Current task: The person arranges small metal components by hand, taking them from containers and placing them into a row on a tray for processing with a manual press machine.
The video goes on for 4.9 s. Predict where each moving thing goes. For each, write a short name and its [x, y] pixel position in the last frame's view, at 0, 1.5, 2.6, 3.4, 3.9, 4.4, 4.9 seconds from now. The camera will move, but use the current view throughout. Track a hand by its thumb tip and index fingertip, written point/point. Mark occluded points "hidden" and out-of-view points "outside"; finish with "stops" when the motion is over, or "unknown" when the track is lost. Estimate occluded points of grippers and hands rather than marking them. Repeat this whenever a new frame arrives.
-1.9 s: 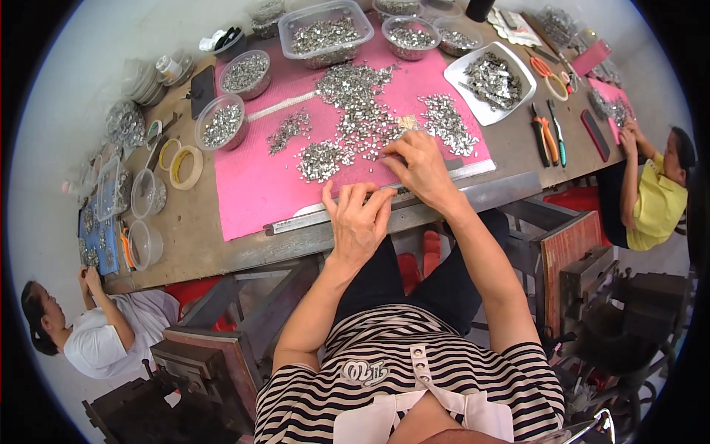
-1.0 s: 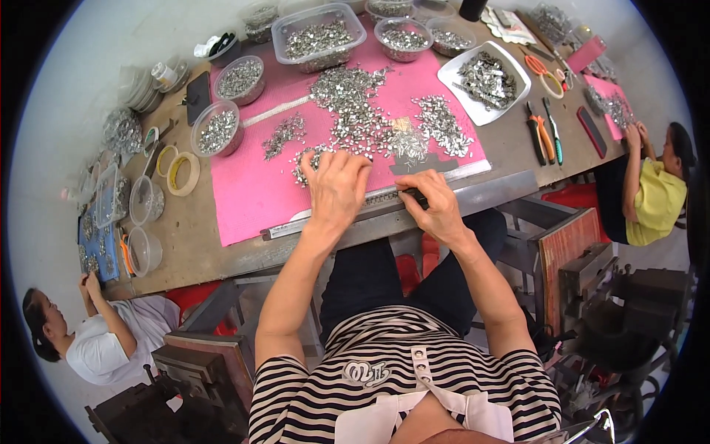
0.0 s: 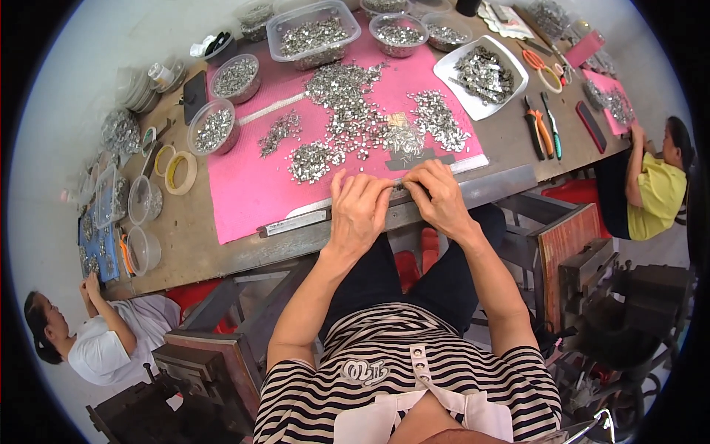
silver metal strip: [297, 222] [310, 232] [383, 197] stops
left hand: [389, 192]/[389, 184] [302, 245]/[292, 219] [378, 196]/[378, 180] [347, 81]/[345, 79] [382, 172]/[383, 167] [366, 175]/[366, 172] [362, 174]/[362, 170]
right hand: [407, 183]/[409, 181] [420, 172]/[423, 167] [414, 112]/[413, 108] [383, 84]/[386, 82] [427, 162]/[429, 158] [418, 179]/[421, 174] [407, 196]/[410, 190]

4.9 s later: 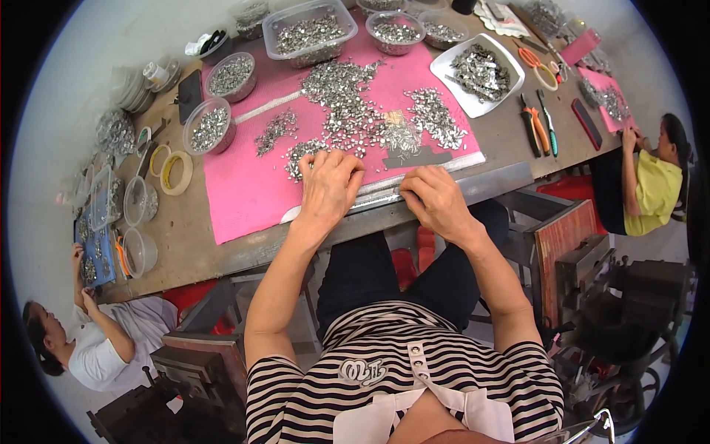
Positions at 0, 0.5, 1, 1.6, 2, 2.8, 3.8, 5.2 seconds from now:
left hand: [358, 172]/[359, 168] [359, 173]/[358, 170] [364, 181]/[361, 177] [376, 189]/[375, 186] [387, 195]/[384, 191] [384, 191]/[382, 184] [374, 178]/[375, 174] [383, 206]/[384, 198]
right hand: [405, 193]/[407, 188] [404, 193]/[402, 187] [400, 186]/[403, 182] [399, 194]/[401, 190] [412, 183]/[413, 179] [406, 166]/[408, 161] [401, 191]/[406, 188] [412, 187]/[412, 179]

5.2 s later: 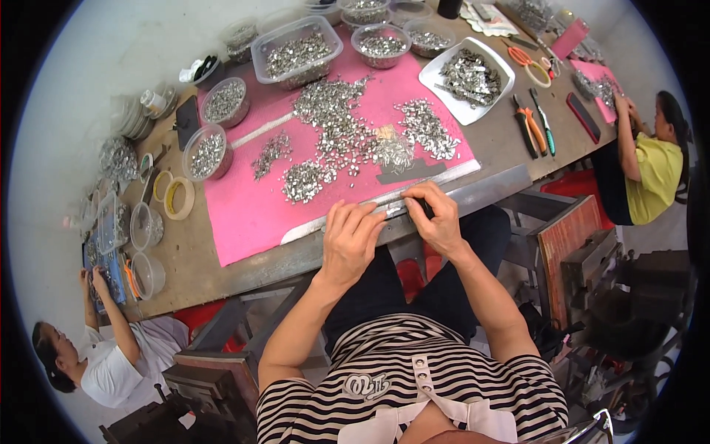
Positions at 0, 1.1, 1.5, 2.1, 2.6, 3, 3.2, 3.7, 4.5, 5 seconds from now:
left hand: [380, 221]/[380, 214] [392, 179]/[398, 170] [376, 183]/[384, 181] [373, 214]/[372, 195] [376, 214]/[376, 194] [377, 214]/[380, 194] [380, 217]/[392, 198] [386, 215]/[392, 205] [270, 169]/[265, 159] [290, 164]/[289, 160]
right hand: [408, 200]/[407, 192] [420, 169]/[420, 163] [414, 165]/[418, 162] [394, 208]/[396, 204] [392, 213]/[393, 208] [395, 212]/[393, 207] [402, 206]/[400, 197] [394, 178]/[392, 173] [299, 149]/[299, 145] [379, 179]/[384, 175]

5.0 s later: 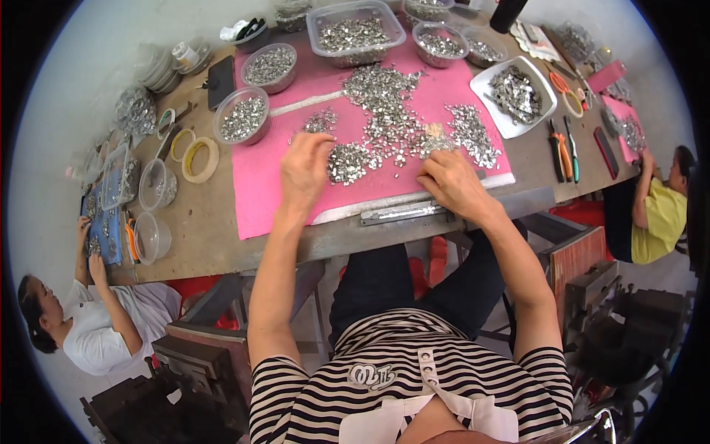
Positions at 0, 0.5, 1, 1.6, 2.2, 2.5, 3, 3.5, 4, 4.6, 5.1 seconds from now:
left hand: [331, 145]/[331, 140] [374, 182]/[382, 172] [361, 190]/[372, 181] [356, 201]/[356, 195] [363, 203]/[362, 198] [376, 215]/[376, 211] [380, 216]/[378, 212] [375, 207]/[375, 198] [380, 184]/[379, 177] [378, 194]/[377, 190] [389, 213]/[389, 209]
right hand: [419, 176]/[424, 173] [424, 183]/[426, 178] [399, 215]/[402, 211] [394, 217]/[395, 212] [408, 181]/[413, 179] [409, 182]/[413, 180] [409, 182]/[414, 178] [401, 210]/[405, 207] [397, 214]/[399, 210] [394, 180]/[399, 177] [406, 187]/[409, 183]

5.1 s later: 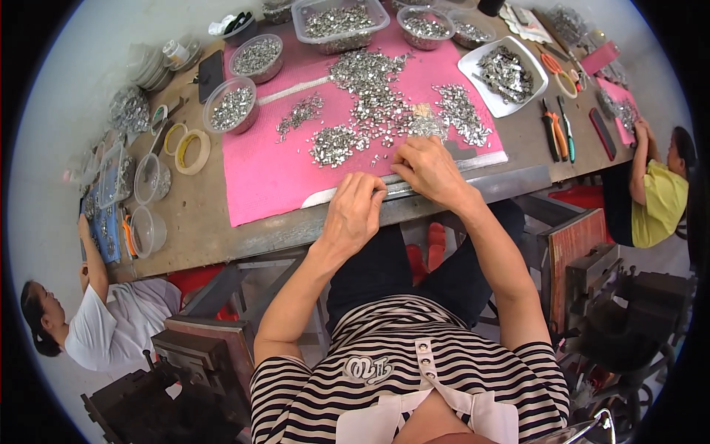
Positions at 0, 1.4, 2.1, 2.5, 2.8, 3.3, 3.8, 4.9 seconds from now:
left hand: [379, 193]/[378, 188] [363, 166]/[361, 163] [378, 180]/[377, 176] [390, 191]/[388, 186] [394, 193]/[392, 187] [317, 157]/[314, 147] [286, 139]/[280, 138] [375, 168]/[374, 165]
right hand: [396, 167]/[399, 162] [395, 193]/[398, 189] [380, 157]/[381, 155] [405, 181]/[409, 175] [406, 188]/[408, 183] [407, 196]/[409, 191] [385, 156]/[388, 154] [409, 159]/[412, 157]

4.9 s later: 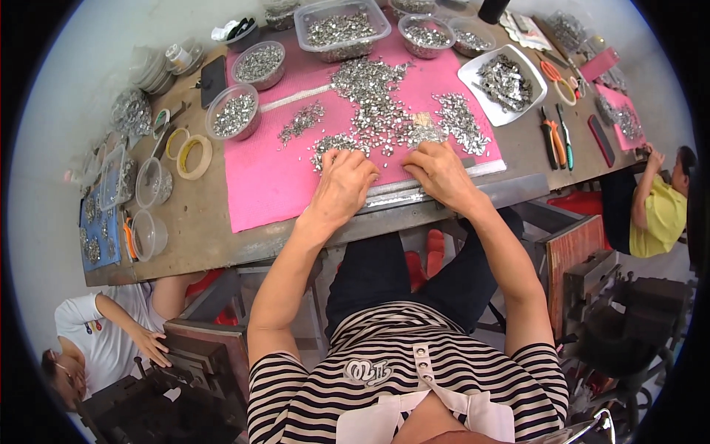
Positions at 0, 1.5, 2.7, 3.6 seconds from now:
dark metal jig tray: [395, 202] [395, 202] [579, 270] [591, 292]
silver metal strip: [394, 199] [394, 199] [586, 271] [594, 291]
press machine handwheel: hidden hidden [632, 393] [620, 402]
left hand: [375, 176]/[374, 173] [399, 200]/[399, 194] [569, 239]/[579, 231] [576, 301]/[594, 273]
right hand: [408, 167]/[411, 165] [436, 181]/[434, 176] [567, 303]/[581, 299] [575, 426]/[574, 433]

